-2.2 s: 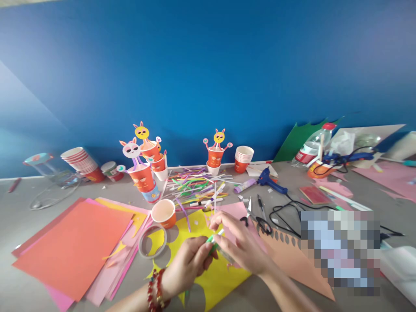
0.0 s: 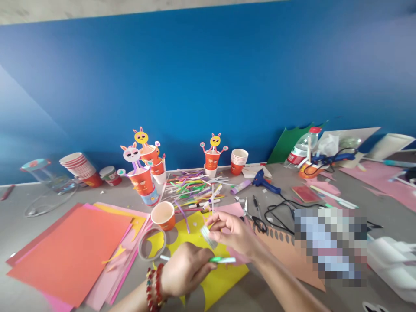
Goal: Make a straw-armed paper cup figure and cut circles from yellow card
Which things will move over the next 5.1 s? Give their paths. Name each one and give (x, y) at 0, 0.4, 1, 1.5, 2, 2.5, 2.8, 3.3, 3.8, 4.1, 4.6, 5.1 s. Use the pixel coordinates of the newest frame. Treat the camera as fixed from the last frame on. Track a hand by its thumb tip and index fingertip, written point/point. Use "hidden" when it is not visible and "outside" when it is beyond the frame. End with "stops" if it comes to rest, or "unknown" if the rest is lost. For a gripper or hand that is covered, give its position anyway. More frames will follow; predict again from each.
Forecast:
bundle of green and white straws: (213, 259) (213, 255) (211, 252) (209, 252) (199, 256) (208, 249) (205, 257) (200, 252) (194, 236) (195, 236) (194, 233) (192, 235)
small roll of clear tape: (209, 236) (206, 233) (203, 232) (200, 232) (197, 225) (204, 229) (203, 234) (211, 234) (218, 238) (220, 238) (219, 235) (217, 236)
left hand: (215, 263)/(212, 271) (213, 256)/(214, 273) (213, 252)/(214, 271) (210, 246)/(211, 269) (208, 238)/(216, 249) (211, 246)/(213, 265) (206, 247)/(212, 270) (200, 240)/(205, 262) (195, 231)/(202, 245) (195, 229)/(202, 239) (194, 228)/(196, 236) (191, 225)/(194, 234)
right hand: (209, 234)/(207, 226) (208, 234)/(206, 230) (205, 233)/(203, 229) (205, 238)/(201, 231) (203, 234)/(200, 227) (204, 227)/(201, 220) (211, 236)/(198, 223) (217, 243)/(208, 230) (218, 240)/(204, 226) (218, 239)/(203, 229) (223, 239)/(205, 224) (219, 241)/(200, 223)

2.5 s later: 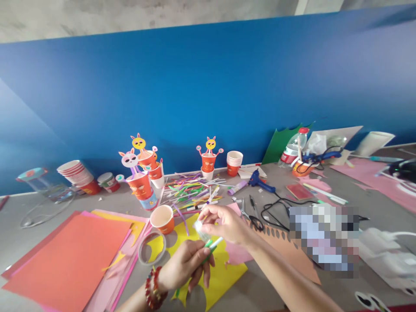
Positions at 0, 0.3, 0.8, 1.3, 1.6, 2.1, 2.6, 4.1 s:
bundle of green and white straws: (207, 249) (203, 256) (199, 251) (193, 237) (194, 236) (192, 234) (190, 235) (202, 252)
small roll of clear tape: (202, 229) (201, 233) (208, 234) (215, 237) (217, 236) (217, 234) (214, 235) (203, 227)
left hand: (209, 245)/(212, 264) (204, 246)/(211, 269) (198, 240)/(204, 261) (193, 232)/(201, 245) (194, 230)/(201, 239) (192, 229)/(195, 237) (189, 226)/(192, 235) (198, 247)/(199, 251)
right hand: (202, 227)/(199, 221) (209, 235)/(196, 223) (215, 241)/(206, 230) (216, 239)/(202, 226) (215, 238)/(201, 229) (220, 238)/(203, 224) (217, 240)/(198, 224) (208, 239)/(204, 228)

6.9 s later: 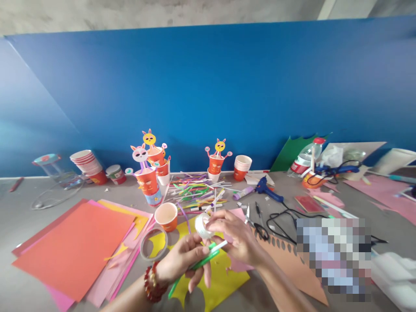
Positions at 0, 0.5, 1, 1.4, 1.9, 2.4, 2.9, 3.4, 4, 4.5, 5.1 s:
bundle of green and white straws: (204, 257) (204, 248) (207, 235) (209, 226) (195, 227) (191, 235) (191, 237) (190, 239) (192, 246) stops
small roll of clear tape: (204, 225) (197, 221) (199, 243) (198, 245) (203, 261) (211, 249) (217, 243) (218, 237) (215, 231) (214, 230) (213, 235)
left hand: (208, 246)/(213, 251) (206, 239)/(207, 244) (201, 247)/(205, 245) (196, 245)/(202, 236) (192, 231)/(195, 233) (191, 223)/(192, 230) (191, 225)/(193, 231) (190, 226)/(193, 231) (197, 228)/(197, 231) (200, 229)/(202, 225) (198, 228)/(207, 222)
right hand: (214, 237)/(208, 232) (223, 227)/(209, 223) (200, 257)/(205, 239) (199, 259)/(202, 260) (207, 276)/(211, 278) (208, 254)/(218, 263) (214, 243)/(223, 255) (217, 237)/(225, 246) (219, 233)/(219, 238) (218, 231)/(219, 237) (216, 235)/(217, 239)

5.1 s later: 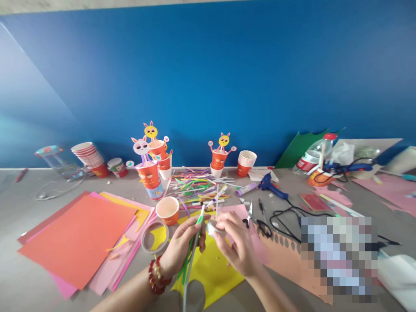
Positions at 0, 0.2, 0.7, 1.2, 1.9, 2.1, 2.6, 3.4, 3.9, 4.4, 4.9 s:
bundle of green and white straws: (194, 244) (195, 243) (196, 244) (192, 242) (192, 244) (196, 246) (196, 250) (200, 246) (202, 248) (206, 249) (207, 249)
small roll of clear tape: (215, 231) (215, 231) (214, 233) (212, 227) (210, 225) (211, 223) (213, 228) (210, 218) (211, 217) (213, 220) (213, 220)
black-handled scissors: (254, 221) (254, 221) (254, 221) (254, 221) (251, 220) (252, 220) (260, 221) (236, 251) (219, 263) (215, 258) (217, 259)
left hand: (200, 223)/(209, 217) (201, 224)/(208, 218) (203, 224)/(203, 226) (200, 221)/(198, 224) stops
right hand: (218, 231)/(219, 235) (217, 231)/(219, 236) (215, 232)/(219, 237) (216, 227)/(214, 227) (250, 224)/(257, 224) (252, 226)/(257, 223) (262, 226)/(266, 223) (242, 262)/(235, 268) (213, 275)/(225, 277) (210, 267)/(225, 274) (210, 268)/(227, 275)

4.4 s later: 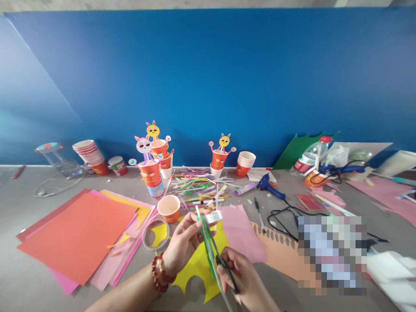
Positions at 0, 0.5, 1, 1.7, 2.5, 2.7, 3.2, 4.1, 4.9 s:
bundle of green and white straws: (208, 244) (209, 245) (207, 246) (204, 246) (215, 252) (215, 252) (211, 247) (213, 246) (201, 246)
small roll of clear tape: (214, 218) (214, 217) (218, 224) (216, 217) (222, 222) (223, 221) (221, 222) (220, 222) (242, 206)
black-handled scissors: (216, 254) (218, 255) (221, 239) (225, 219) (233, 223) (234, 224) (232, 225) (230, 224) (245, 203)
left hand: (201, 222)/(197, 223) (201, 222)/(198, 223) (203, 226)/(200, 225) (205, 233)/(205, 235) (210, 252)/(219, 251) (211, 254)/(220, 254) (205, 246)/(212, 244) (207, 247)/(213, 244) (203, 224)/(201, 227)

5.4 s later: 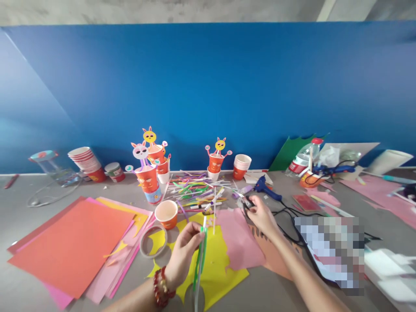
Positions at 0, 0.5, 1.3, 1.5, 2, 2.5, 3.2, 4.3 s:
bundle of green and white straws: (201, 254) (201, 254) (202, 257) (203, 257) (204, 257) (203, 249) (203, 255) (207, 260)
black-handled scissors: (244, 201) (264, 217) (256, 213) (254, 210) stops
right hand: (245, 207)/(246, 201) (264, 209)/(271, 218) (258, 213)/(266, 217) (258, 213)/(263, 215) (236, 218)/(238, 221) (202, 234)/(209, 236) (202, 240)/(210, 242) (199, 246)/(210, 249)

